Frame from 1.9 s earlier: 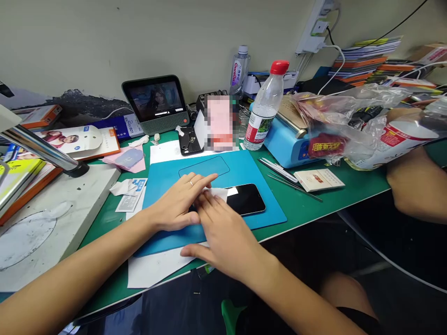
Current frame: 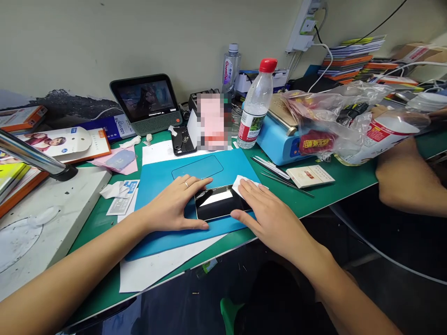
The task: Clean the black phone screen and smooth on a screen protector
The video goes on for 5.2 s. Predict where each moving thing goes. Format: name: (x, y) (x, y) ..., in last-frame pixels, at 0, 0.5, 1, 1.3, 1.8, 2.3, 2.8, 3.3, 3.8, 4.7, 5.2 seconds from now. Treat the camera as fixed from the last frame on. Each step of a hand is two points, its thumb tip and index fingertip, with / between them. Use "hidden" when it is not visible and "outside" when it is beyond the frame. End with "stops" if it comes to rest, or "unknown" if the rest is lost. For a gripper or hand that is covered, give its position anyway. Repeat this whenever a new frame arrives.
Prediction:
white cleaning wipe: (244, 185) (217, 188) (208, 209) (251, 206) (216, 190) (223, 207) (231, 183) (223, 209) (243, 185) (238, 172) (235, 165)
clear screen protector: (197, 168) (197, 168) (197, 168) (197, 168) (197, 168) (197, 168) (197, 168) (197, 168) (197, 168) (187, 169) (205, 147)
left hand: (209, 229)/(215, 179) (206, 235)/(211, 174) (202, 248)/(217, 184) (206, 240)/(217, 184) (197, 250)/(209, 169) (200, 233)/(211, 170) (193, 210)/(207, 165) (207, 228)/(214, 177) (208, 224)/(217, 184) (163, 175)/(160, 180) (202, 212)/(201, 175)
right hand: (228, 214)/(233, 185) (185, 228)/(202, 188) (187, 276)/(194, 218) (243, 240)/(238, 206) (190, 228)/(200, 191) (212, 263)/(214, 215) (211, 218)/(216, 184) (210, 263)/(209, 219) (254, 187)/(239, 184) (199, 177)/(190, 153) (205, 171)/(209, 144)

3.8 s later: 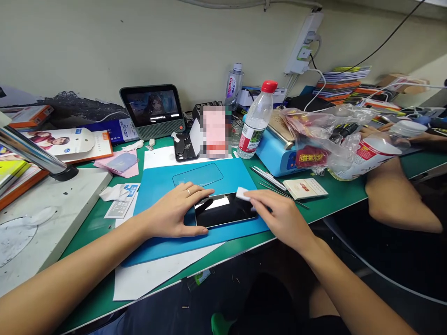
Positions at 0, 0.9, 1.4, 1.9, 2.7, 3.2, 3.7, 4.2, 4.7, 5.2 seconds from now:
white cleaning wipe: (243, 194) (238, 181) (236, 174) stops
clear screen protector: (198, 176) (189, 176) (211, 157) (222, 181) (225, 202) (224, 203) (226, 204) (227, 204) (226, 204) (223, 204)
left hand: (209, 231)/(219, 192) (169, 181)/(166, 185) (206, 219)/(204, 182) (209, 221)/(205, 191) (210, 230)/(205, 199) (209, 229)/(203, 201) stops
right hand: (255, 197)/(240, 193) (201, 184)/(193, 160) (211, 179)/(214, 154) (232, 205)/(238, 154) (246, 212)/(241, 181) (246, 214)/(240, 182) (245, 217)/(240, 187) stops

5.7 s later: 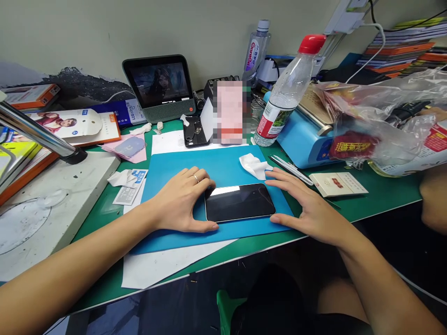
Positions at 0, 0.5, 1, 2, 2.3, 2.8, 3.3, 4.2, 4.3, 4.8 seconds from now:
white cleaning wipe: (254, 167) (255, 166) (250, 166) (203, 206) (211, 200) (269, 197) (271, 194) (219, 195) (225, 200) (219, 193)
left hand: (220, 227)/(214, 191) (218, 225)/(212, 195) (216, 227)/(211, 195) (216, 220)/(202, 200) (216, 222)/(209, 198) stops
right hand: (268, 214)/(262, 182) (270, 169)/(263, 162) (251, 163)/(251, 169) (208, 204)/(212, 217) (217, 202)/(218, 213) (272, 197)/(269, 206) (281, 196)/(272, 195) (207, 221)/(210, 197) (211, 229)/(214, 205) (200, 218)/(209, 197)

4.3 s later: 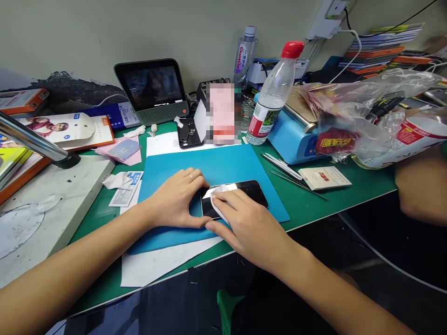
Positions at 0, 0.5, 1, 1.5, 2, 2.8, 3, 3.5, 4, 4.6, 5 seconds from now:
white cleaning wipe: (220, 196) (214, 189) (253, 187) (209, 200) (221, 203) (216, 209) (229, 210) (223, 211) (267, 213) (234, 188) (237, 205)
left hand: (214, 220)/(207, 192) (212, 218)/(205, 194) (214, 220)/(207, 193) (215, 223)/(206, 192) (216, 232)/(208, 192) (214, 233)/(207, 193) (214, 236)/(207, 193) (214, 236)/(208, 194) (216, 228)/(208, 193) stops
right hand: (207, 224)/(210, 202) (196, 214)/(205, 194) (248, 194)/(241, 191) (205, 217)/(198, 207) (223, 222)/(211, 216) (214, 231)/(205, 220) (228, 229)/(216, 221) (224, 230)/(215, 222) (272, 223)/(259, 212) (220, 211)/(225, 191) (221, 229)/(226, 198)

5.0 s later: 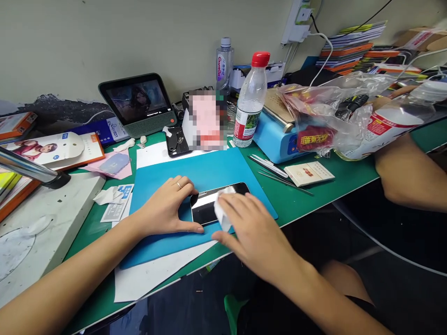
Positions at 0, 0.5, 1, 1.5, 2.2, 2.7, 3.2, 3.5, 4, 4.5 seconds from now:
white cleaning wipe: (223, 208) (236, 201) (228, 201) (213, 209) (214, 226) (219, 219) (211, 224) (213, 224) (206, 214) (212, 214)
left hand: (205, 232)/(198, 199) (205, 233)/(196, 198) (204, 235)/(195, 199) (198, 225)/(195, 199) (196, 224)/(191, 200) stops
right hand: (209, 234)/(213, 202) (223, 213)/(224, 193) (216, 218)/(216, 198) (214, 216)/(208, 222) (202, 211)/(208, 219) (207, 206)/(214, 216) (201, 213)/(207, 220) (202, 213)/(208, 220) (200, 201)/(205, 207) (201, 200)/(205, 207)

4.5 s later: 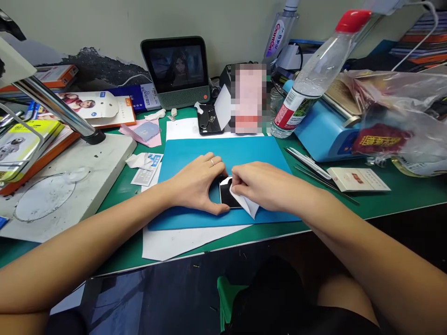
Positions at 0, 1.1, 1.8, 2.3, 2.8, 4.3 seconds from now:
white cleaning wipe: (244, 201) (288, 184) (238, 180) (291, 188) (236, 182) (279, 194)
left hand: (229, 208)/(221, 183) (231, 209)/(226, 182) (232, 213)/(241, 171) (236, 215)/(242, 175) (236, 219)/(246, 166) (235, 226)/(246, 167)
right hand: (235, 185)/(238, 192) (258, 231)/(270, 183) (204, 274)/(216, 189) (267, 237)/(275, 190) (192, 267)/(208, 188) (249, 261)/(264, 196)

